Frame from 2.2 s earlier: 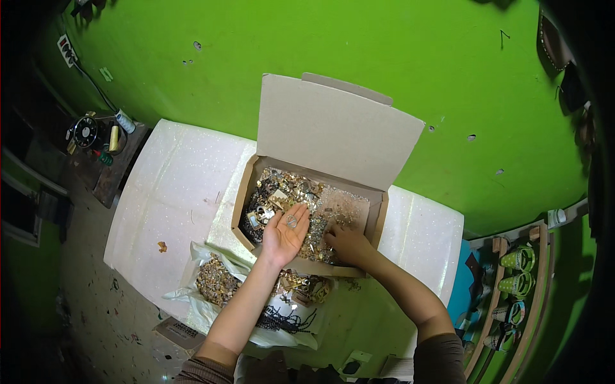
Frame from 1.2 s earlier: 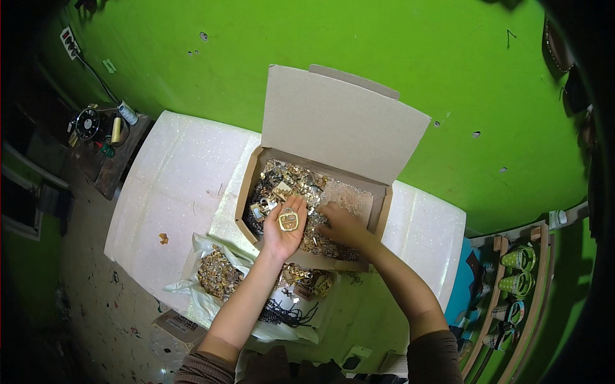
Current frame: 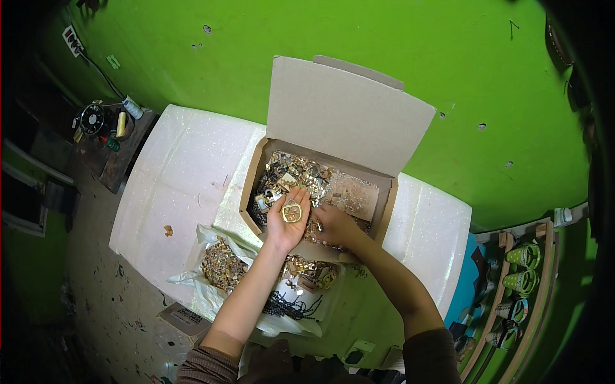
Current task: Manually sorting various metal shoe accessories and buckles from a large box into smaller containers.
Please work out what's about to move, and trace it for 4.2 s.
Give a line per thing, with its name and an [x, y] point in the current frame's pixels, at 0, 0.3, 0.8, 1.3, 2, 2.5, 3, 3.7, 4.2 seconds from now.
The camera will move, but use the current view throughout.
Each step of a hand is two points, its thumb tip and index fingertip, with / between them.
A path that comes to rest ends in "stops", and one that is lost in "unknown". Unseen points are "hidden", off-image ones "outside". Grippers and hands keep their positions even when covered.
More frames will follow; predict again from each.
right hand: [320, 235]/[317, 219] [320, 231]/[318, 217] [320, 232]/[318, 216] [317, 235]/[315, 218] [323, 218]/[325, 207] [311, 205]/[299, 193] [318, 241]/[320, 220] [321, 228]/[320, 221] [319, 199]/[311, 193]

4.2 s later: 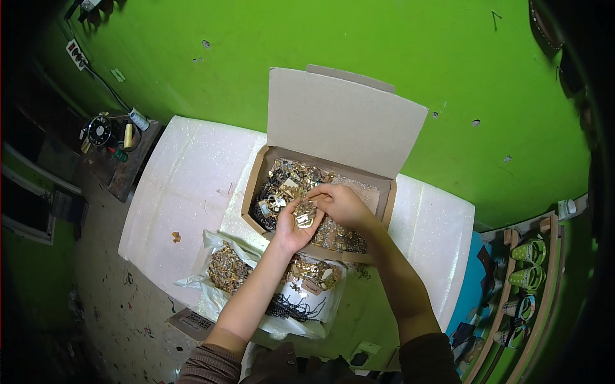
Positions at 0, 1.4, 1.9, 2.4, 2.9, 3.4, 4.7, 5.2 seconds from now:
handful of small metal accessories: [305, 212] [226, 269] [219, 267] [224, 265] [230, 264] [229, 270] [219, 263] [216, 256]
gold square buckle: [305, 219] hidden hidden hidden [262, 281] [288, 256] [283, 260] [283, 260]
left hand: [299, 199]/[310, 199] [221, 255]/[228, 253] [217, 254]/[224, 253] [223, 251]/[229, 252] [226, 251]/[230, 249] [222, 262]/[226, 258] [215, 251]/[226, 248] [212, 246]/[225, 242]
right hand: [318, 203]/[310, 197] [244, 291]/[244, 285] [219, 283]/[227, 281] [217, 291]/[220, 290] [271, 287]/[271, 283] [298, 263]/[298, 261] [215, 284]/[221, 279] [202, 276]/[210, 274]

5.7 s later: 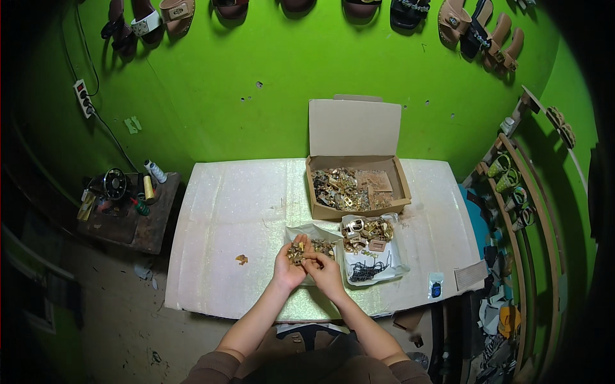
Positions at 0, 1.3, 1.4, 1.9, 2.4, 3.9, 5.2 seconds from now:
handful of small metal accessories: [296, 252] [314, 256] [317, 256] [327, 259] [327, 261] [326, 260] [300, 258]
left hand: [290, 243]/[300, 235] [305, 245]/[313, 237] [308, 246]/[315, 238] [319, 251]/[324, 243] [318, 252]/[323, 244] [317, 254]/[321, 243] [296, 247]/[308, 237]
right hand: [305, 263]/[305, 257] [328, 266]/[329, 261] [331, 268]/[332, 262] [340, 271]/[339, 263] [343, 265]/[341, 260] [362, 249]/[361, 241] [319, 256]/[318, 249]

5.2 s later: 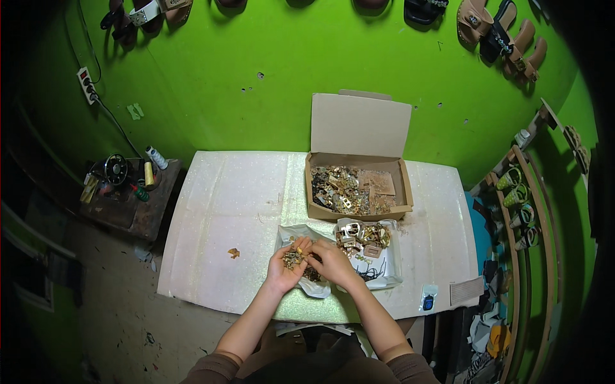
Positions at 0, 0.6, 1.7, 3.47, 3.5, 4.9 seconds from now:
left hand: [289, 247]/[302, 237] [291, 243]/[304, 235] [287, 247]/[301, 238] [283, 245]/[289, 245] stops
right hand: [310, 259]/[310, 251] [319, 257]/[321, 252] [307, 253]/[305, 246] [287, 257]/[289, 245] [287, 256]/[289, 246] [295, 248]/[294, 241]

